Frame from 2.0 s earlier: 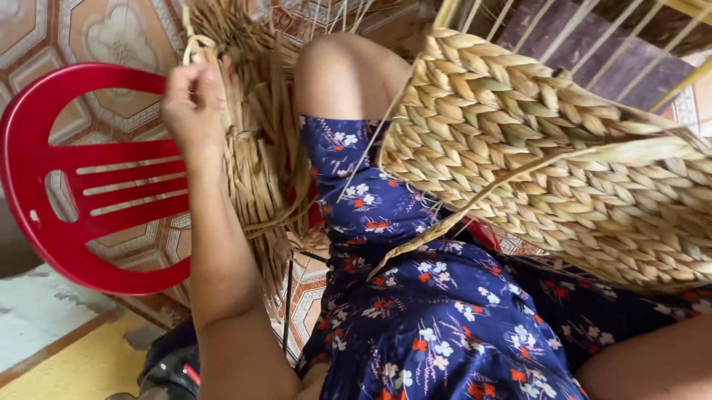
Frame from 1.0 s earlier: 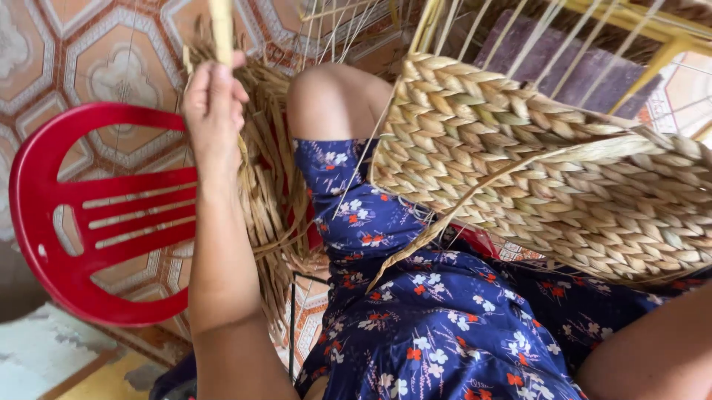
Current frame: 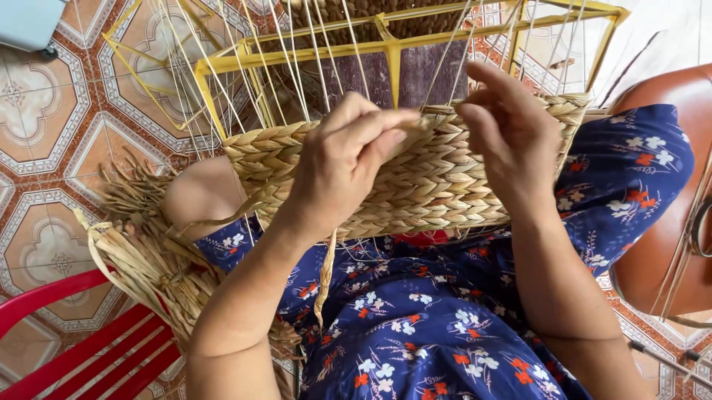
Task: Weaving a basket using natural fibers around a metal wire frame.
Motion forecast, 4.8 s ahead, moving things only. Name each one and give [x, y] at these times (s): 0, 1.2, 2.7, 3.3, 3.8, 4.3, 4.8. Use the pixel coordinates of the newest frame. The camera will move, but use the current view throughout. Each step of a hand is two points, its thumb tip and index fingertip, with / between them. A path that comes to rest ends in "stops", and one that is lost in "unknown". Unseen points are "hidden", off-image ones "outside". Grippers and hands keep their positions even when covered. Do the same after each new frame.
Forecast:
partly woven basket on yellow wire frame: [406, 139] [407, 139] [414, 132] [419, 132] [422, 130] [423, 129] [423, 136]
dried fiber strand: [278, 187] [269, 215] [494, 39] [252, 146] [248, 197] [328, 104] [435, 72]
left hand: [406, 136]/[409, 120] [379, 143]/[400, 106] [382, 66]/[384, 66] [240, 135]/[272, 135] [383, 145]/[392, 114] [380, 154]/[364, 127] [363, 75]/[389, 70]
right hand: [471, 101]/[476, 69] [438, 78]/[443, 79] [407, 92]/[412, 86] [492, 90]/[482, 85] [441, 105]/[432, 88] [382, 112]/[384, 96] [402, 93]/[399, 91]

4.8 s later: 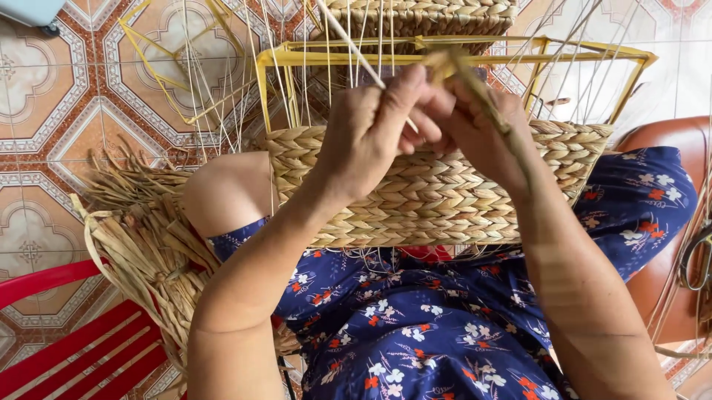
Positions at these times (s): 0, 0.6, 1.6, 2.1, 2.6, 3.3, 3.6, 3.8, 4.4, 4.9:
partly woven basket on yellow wire frame: [439, 150] [444, 149] [429, 162] [439, 157] [440, 152] [436, 154] [443, 152] [436, 153] [442, 150] [435, 151]
dried fiber strand: [476, 89] [384, 161] [343, 60] [267, 159] [233, 148] [354, 125] [307, 152] [440, 144] [342, 168] [353, 147]
left hand: [415, 82]/[435, 81] [362, 130]/[363, 115] [378, 109]/[378, 105] [398, 82]/[398, 92] [341, 120]/[330, 109] [362, 132]/[347, 119] [369, 129]/[365, 120] [382, 86]/[380, 97] [327, 136]/[330, 122] [312, 166]/[324, 127]
right hand: [435, 106]/[432, 103] [427, 108]/[429, 106] [401, 112]/[406, 99] [418, 102]/[420, 100] [400, 110]/[403, 105] [376, 130]/[379, 117] [389, 113]/[395, 106] [395, 111]/[395, 102] [379, 120]/[377, 108] [398, 96]/[394, 95]

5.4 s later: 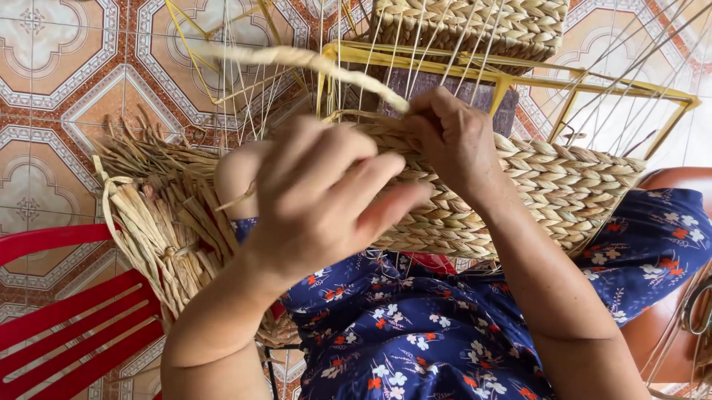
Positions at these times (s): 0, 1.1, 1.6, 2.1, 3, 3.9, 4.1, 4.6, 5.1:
partly woven basket on yellow wire frame: [484, 158] [484, 156] [482, 157] [476, 161] [468, 163] [409, 159] [412, 157] [430, 152] [477, 169]
dried fiber strand: [311, 62] [258, 151] [372, 130] [423, 119] [327, 171] [336, 152] [336, 152] [336, 152] hidden
dried fiber strand: hidden hidden hidden hidden hidden [177, 269] [169, 263] [30, 281] [264, 143]
left hand: [414, 183]/[388, 148] [351, 130]/[344, 120] [353, 133]/[362, 130] [392, 106]/[389, 105] [294, 137]/[278, 131] [196, 257]/[191, 265] [168, 254]/[166, 258] outside [366, 144]/[370, 132]
right hand: [409, 117]/[415, 111] [402, 110]/[411, 105] [395, 136]/[393, 118] [405, 109]/[404, 104] [395, 112]/[396, 98] [463, 170]/[456, 173] [458, 169]/[454, 168] [455, 157]/[447, 160] [399, 119]/[404, 104]

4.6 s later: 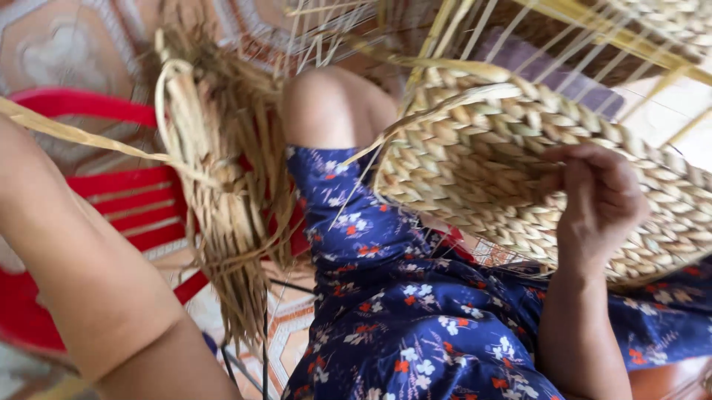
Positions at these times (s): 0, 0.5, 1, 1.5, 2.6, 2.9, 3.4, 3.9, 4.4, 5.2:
partly woven basket on yellow wire frame: [556, 144] [635, 177] [627, 178] [633, 178] [629, 171] stops
dried fiber strand: [89, 139] [410, 68] [352, 95] [339, 121] [451, 150] [423, 166] [314, 121] outside outside [437, 55]
left hand: outside/[5, 14] [528, 108]/[543, 95] [524, 115]/[524, 97] [508, 139]/[525, 91] [554, 84]/[531, 82] [486, 84]/[488, 58] [446, 99]/[489, 69] [516, 87]/[489, 70] [526, 32]/[533, 41] [444, 104]/[450, 64]
right hand: [584, 158]/[575, 158] [549, 95]/[566, 80] [541, 141]/[555, 142] [562, 80]/[569, 82] [557, 72]/[561, 75] [514, 78]/[509, 76] [569, 60]/[563, 58] [502, 71]/[517, 64] [507, 64]/[497, 67] [525, 64]/[514, 59]

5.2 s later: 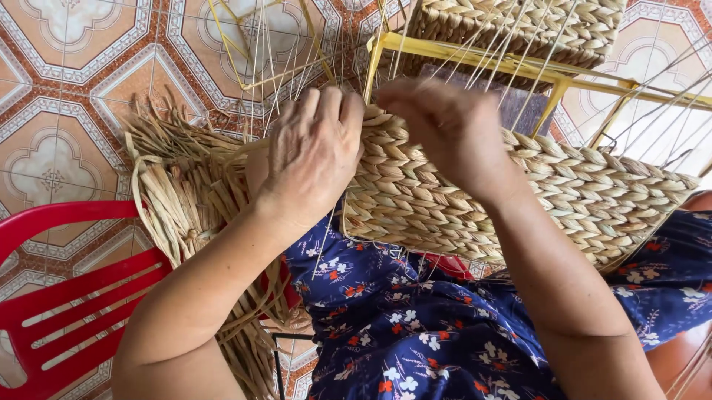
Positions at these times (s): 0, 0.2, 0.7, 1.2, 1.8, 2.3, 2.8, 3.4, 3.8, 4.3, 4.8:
dried fiber strand: [334, 98] [351, 114] [349, 123] [275, 178] [339, 154] [320, 163] [320, 163] [269, 66] [299, 74] [394, 100] [393, 111]
left hand: [357, 135]/[347, 102] [333, 110]/[329, 103] [372, 86]/[362, 75] [352, 104]/[353, 105] [354, 76]/[372, 84] [274, 85]/[265, 56] [365, 150]/[323, 120] [348, 98]/[350, 97] [354, 101]/[361, 103] [374, 117]/[383, 101] [367, 124]/[377, 108]
right hand: [403, 90]/[396, 87] [361, 129]/[358, 97] [390, 85]/[404, 67] [390, 83]/[408, 64] [383, 97]/[380, 98] [369, 76]/[363, 58] [332, 86]/[350, 75] [331, 78]/[354, 76] [348, 84]/[344, 64] [416, 80]/[404, 75] [382, 119]/[394, 112]

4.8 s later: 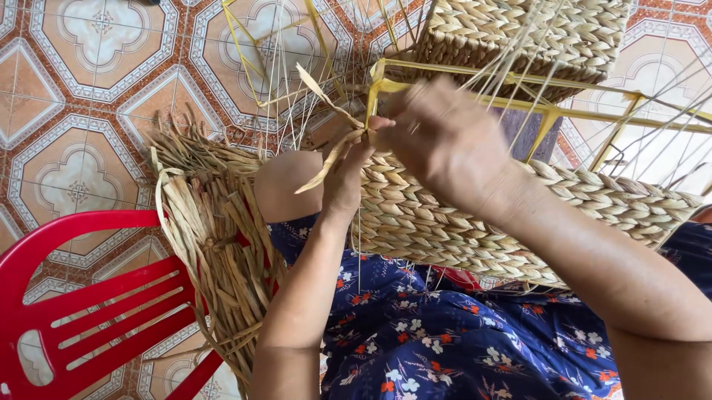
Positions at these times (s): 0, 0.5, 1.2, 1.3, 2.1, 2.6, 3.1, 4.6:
partly woven basket on yellow wire frame: [523, 176] [519, 175] [522, 183] [520, 180] [533, 183] [512, 186] [522, 178] [525, 167]
dried fiber strand: [394, 127] [393, 137] [427, 114] [427, 111] [408, 200] [408, 200] [408, 200] [409, 194]
left hand: [370, 140]/[380, 125] [377, 135]/[368, 127] [378, 134]/[384, 131] [376, 134]/[384, 129] [344, 138]/[360, 141] [328, 161]/[341, 156] [352, 144]/[351, 113] [387, 112]/[398, 109]
right hand: [384, 136]/[395, 129] [424, 157]/[454, 157] [390, 136]/[406, 135] [404, 135]/[427, 137] [446, 268]/[438, 248] [452, 269]/[444, 260] [454, 262]/[447, 250] [395, 140]/[421, 117]

